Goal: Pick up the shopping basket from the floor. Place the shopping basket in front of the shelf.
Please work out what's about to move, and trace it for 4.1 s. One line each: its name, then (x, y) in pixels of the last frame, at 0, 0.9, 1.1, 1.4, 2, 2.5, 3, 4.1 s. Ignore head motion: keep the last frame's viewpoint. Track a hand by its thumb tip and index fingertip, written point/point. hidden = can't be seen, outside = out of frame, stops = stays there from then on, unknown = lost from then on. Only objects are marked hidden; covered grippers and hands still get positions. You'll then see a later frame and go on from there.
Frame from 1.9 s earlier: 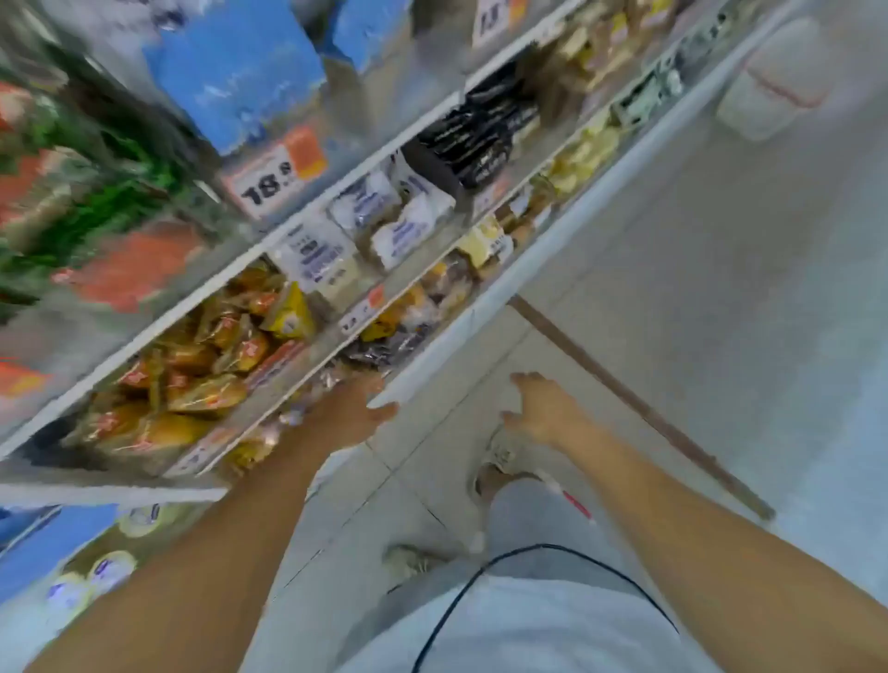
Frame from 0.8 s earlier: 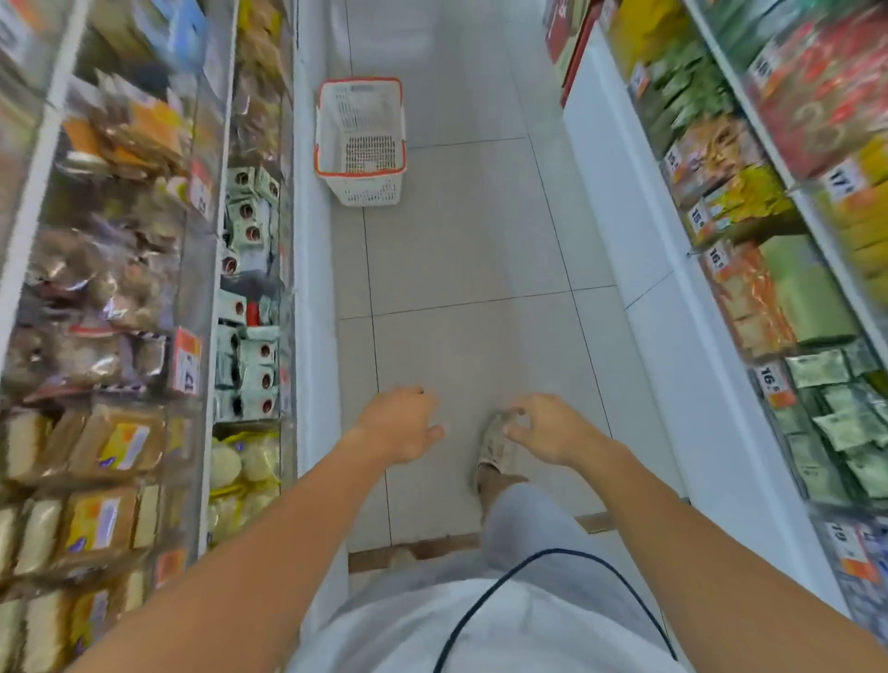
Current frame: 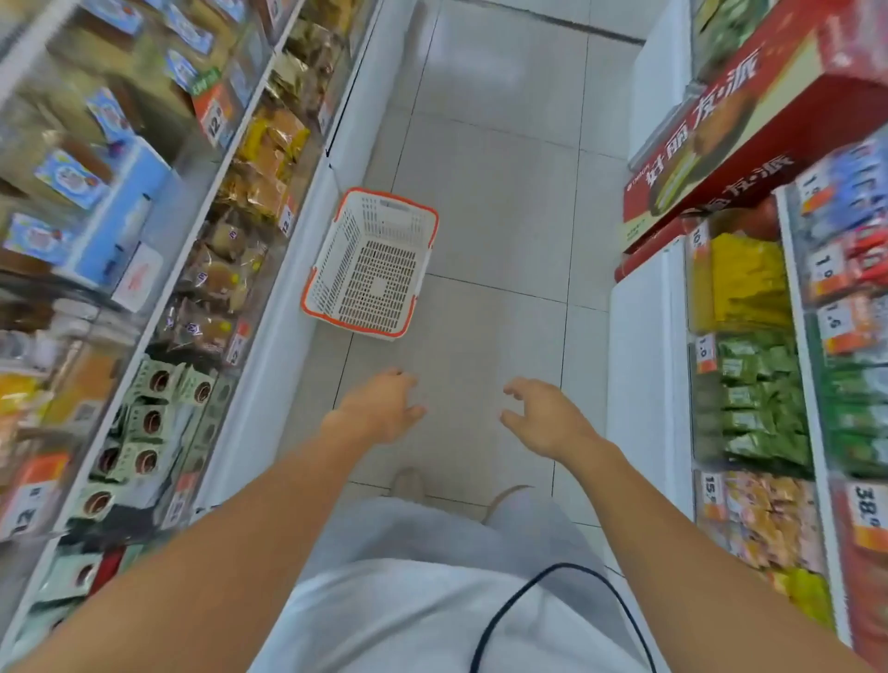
white shopping basket with orange handles: (372, 264) (372, 264) (375, 270) (375, 283) (413, 285) (392, 579) outside hidden
left hand: (424, 405)/(412, 382) (373, 270)/(361, 289) (363, 292)/(344, 314) (363, 327)/(362, 335) (464, 368)/(467, 388) outside outside unknown
right hand: (504, 414)/(508, 391) (411, 198)/(414, 195) (401, 209)/(404, 194) (404, 212)/(408, 210) (380, 162)/(383, 159) (288, 448)/(275, 421) outside unknown

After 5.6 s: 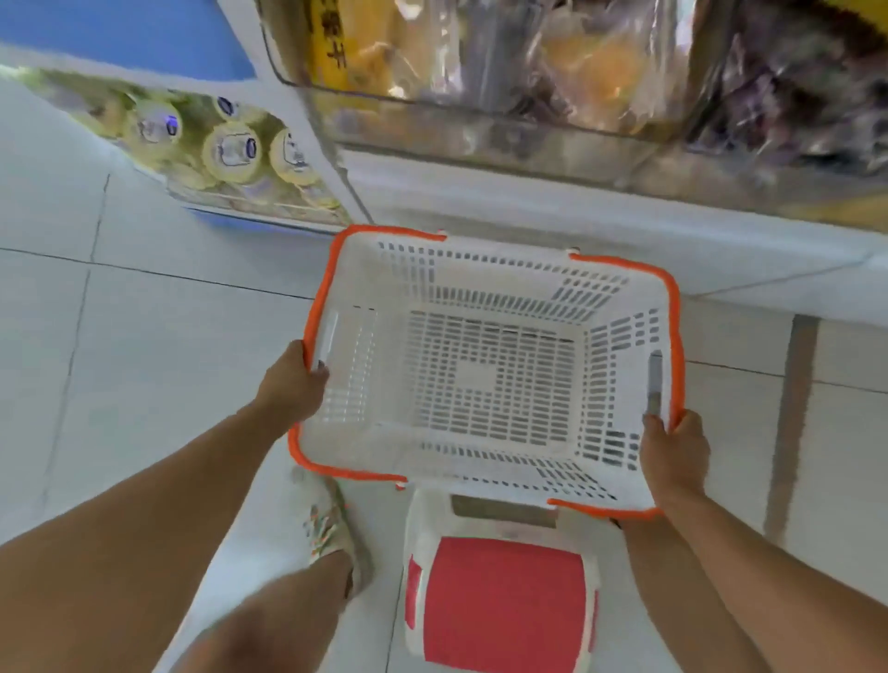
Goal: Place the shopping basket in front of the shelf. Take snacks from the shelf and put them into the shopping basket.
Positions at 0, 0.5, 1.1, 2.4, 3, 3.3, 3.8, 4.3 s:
white shopping basket with orange handles: (486, 372) (524, 347) (512, 287) stops
clear plastic snack bin: (513, 76) (513, 76) (513, 76) (492, 89) (491, 109) stops
clear dried mango packet: hidden hidden outside outside (566, 10) (669, 1) hidden hidden
clear dried mango packet: hidden hidden (383, 14) (383, 14) (381, 81) (396, 91) hidden hidden
clear dried mango packet: hidden hidden hidden hidden outside outside outside (465, 53)
left hand: (320, 362)/(310, 362) (414, 308)/(382, 280) (548, 224)/(542, 229) (424, 142)/(376, 134) (440, 135)/(374, 56) (422, 105)/(366, 76) (517, 164)/(505, 41) (493, 66)/(488, 22)
right hand: (655, 412)/(665, 419) (637, 359)/(677, 331) (571, 241)/(570, 230) (602, 150)/(605, 178) (632, 68)/(638, 38) outside (639, 103)/(689, 18) (659, 65)/(671, 68)

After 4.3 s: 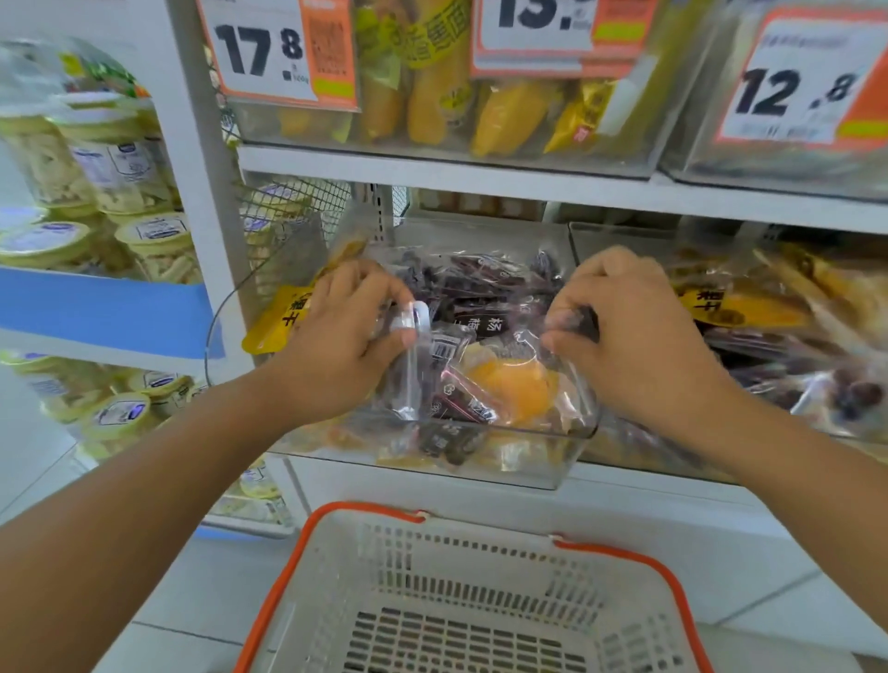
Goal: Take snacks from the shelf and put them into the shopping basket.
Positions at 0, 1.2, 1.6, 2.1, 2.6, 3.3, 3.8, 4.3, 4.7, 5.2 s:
clear dried mango packet: (513, 386) (578, 344) (544, 542) (467, 655) (467, 655) (467, 655) (467, 655) (467, 655) (467, 655) hidden
clear dried mango packet: (395, 333) (323, 274) (392, 592) hidden hidden hidden hidden hidden hidden hidden
clear dried mango packet: hidden (507, 402) (507, 402) (507, 402) (507, 402) (476, 430) (480, 433) (551, 545) (573, 653) hidden
yellow-label dried mango packet: (284, 319) (284, 319) (284, 319) (284, 319) (284, 319) (284, 319) (284, 319) (284, 319) (284, 319) (316, 312)
left hand: (411, 330)/(410, 310) (298, 251)/(316, 255) (471, 501)/(417, 516) (447, 412)/(444, 388) (427, 369)/(398, 383) (369, 338)/(337, 360) (373, 341)/(341, 361) (420, 375)/(401, 384) (338, 340)/(302, 272) (314, 345)/(310, 342)
right hand: (544, 335)/(553, 335) (601, 260)/(611, 291) (534, 425)/(543, 427) (511, 368)/(510, 377) (493, 386)/(489, 346) (496, 397)/(517, 380) (514, 393)/(500, 381) (649, 408)/(630, 378) (509, 422)/(490, 363) (477, 398)/(492, 398)

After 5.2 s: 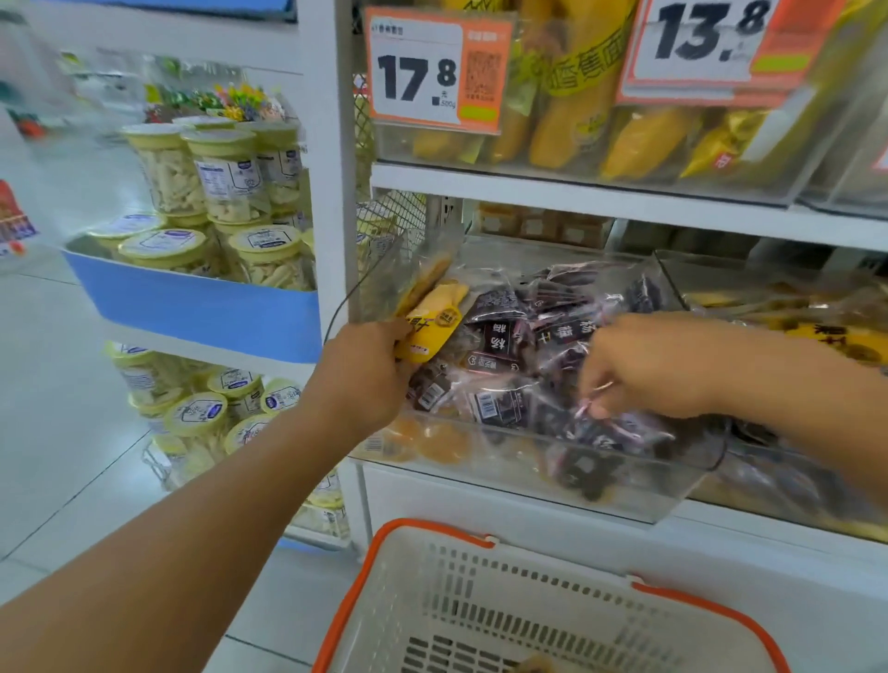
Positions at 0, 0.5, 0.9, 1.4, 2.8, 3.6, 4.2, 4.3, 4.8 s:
yellow-label dried mango packet: (430, 323) (410, 334) (407, 317) (371, 351) hidden hidden hidden hidden hidden
clear dried mango packet: (425, 282) (425, 282) (421, 283) (530, 342) hidden hidden hidden hidden hidden
clear dried mango packet: hidden hidden hidden hidden (451, 404) (362, 364) (341, 539) (369, 598) hidden
clear dried mango packet: hidden hidden hidden hidden (438, 342) (431, 339) (435, 303) (485, 320) hidden
left hand: (414, 356)/(410, 353) (424, 349)/(408, 309) (380, 337)/(392, 346) (399, 296)/(399, 313) (428, 370)/(404, 351) (340, 327)/(354, 315) (354, 471)/(355, 463) (385, 535)/(394, 534) (449, 379)/(404, 339)
right hand: (583, 420)/(599, 420) (445, 340)/(422, 320) (476, 281)/(407, 240) (544, 326)/(534, 340) (505, 388)/(495, 352) (445, 342)/(442, 332) (424, 288)/(438, 286) (481, 290)/(497, 290) (413, 373)/(405, 349)

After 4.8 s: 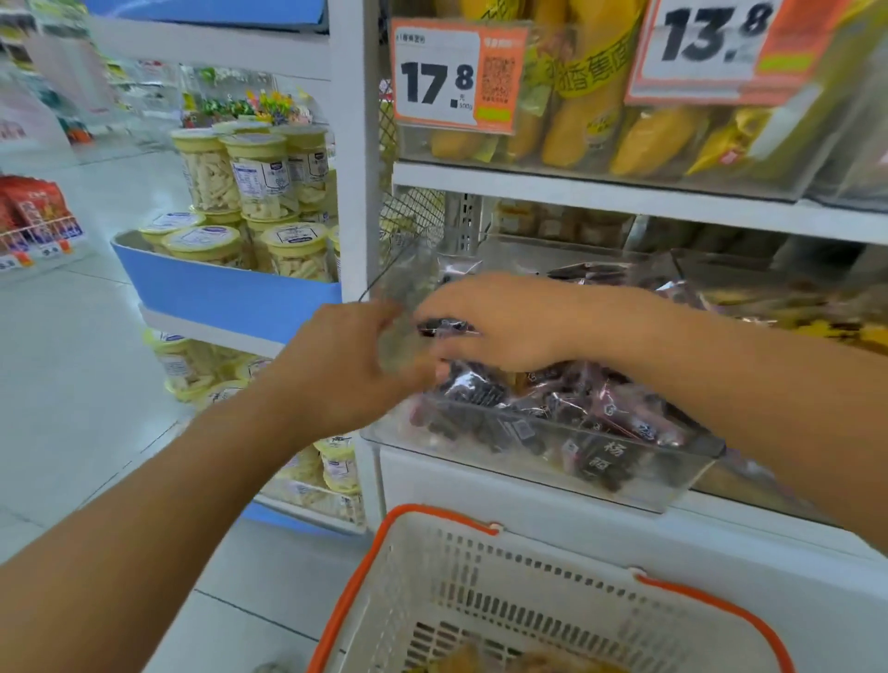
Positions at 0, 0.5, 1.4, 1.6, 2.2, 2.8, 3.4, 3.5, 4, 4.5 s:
yellow-label dried mango packet: hidden (446, 355) (434, 371) (415, 383) (432, 317) hidden hidden hidden hidden hidden
clear dried mango packet: hidden hidden hidden hidden (394, 383) (394, 383) (420, 366) (429, 363) (604, 384) outside
left hand: (460, 362)/(420, 327) (520, 399)/(509, 399) (372, 313)/(383, 328) (376, 320)/(391, 328) (437, 328)/(405, 270) (405, 360)/(390, 370) (408, 395)/(390, 351) (411, 394)/(387, 346) (520, 368)/(488, 299) (515, 399)/(514, 320)
right hand: (428, 358)/(421, 337) (560, 380)/(601, 375) (431, 384)/(448, 364) (423, 442)/(435, 396) (448, 334)/(409, 278) (434, 332)/(429, 326) (428, 384)/(425, 356) (433, 360)/(430, 347) (624, 352)/(637, 369) (645, 433)/(634, 364)

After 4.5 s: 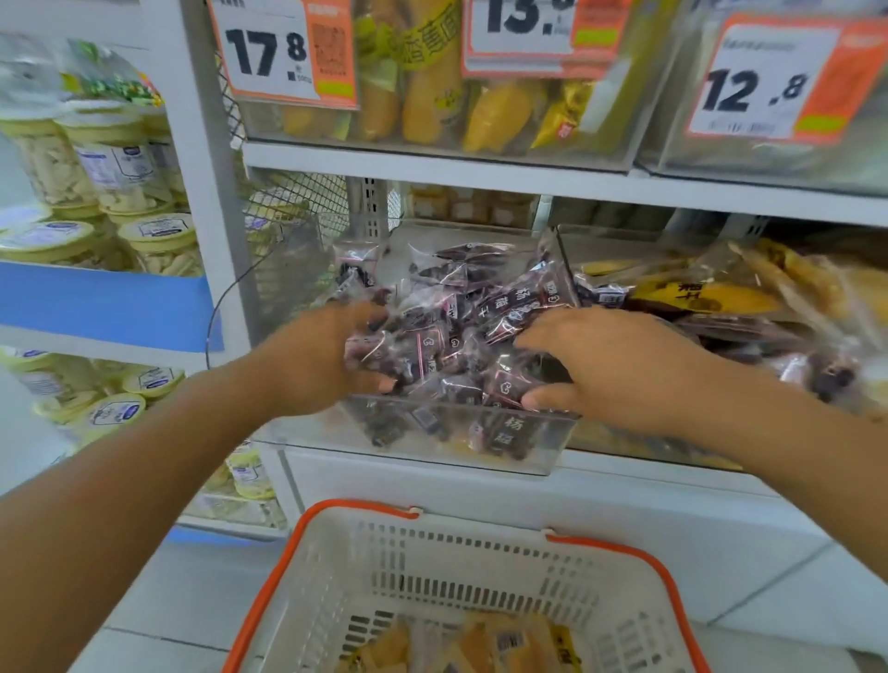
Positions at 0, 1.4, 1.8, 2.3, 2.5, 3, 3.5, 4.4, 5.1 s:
clear dried mango packet: hidden (401, 358) (401, 358) (401, 358) (411, 364) (469, 355) (350, 580) stops
yellow-label dried mango packet: hidden (432, 390) (432, 390) (432, 390) (432, 390) (432, 390) (421, 387) (400, 386) (400, 386)
clear dried mango packet: hidden (456, 432) (456, 432) (456, 432) (456, 432) (456, 432) (456, 432) (493, 378) (439, 542)
left hand: (397, 383)/(395, 304) (380, 359)/(352, 278) (336, 325)/(308, 226) (390, 365)/(382, 334) (393, 367)/(406, 334) (371, 360)/(384, 347) (403, 371)/(416, 376) (392, 375)/(402, 355) (369, 379)/(388, 380)
right hand: (512, 402)/(506, 337) (512, 372)/(525, 374) (473, 359)/(497, 351) (458, 428)/(460, 321) (465, 445)/(477, 383) (483, 408)/(521, 404) (423, 395)/(453, 426) (463, 345)/(443, 330) (434, 363)/(416, 356)

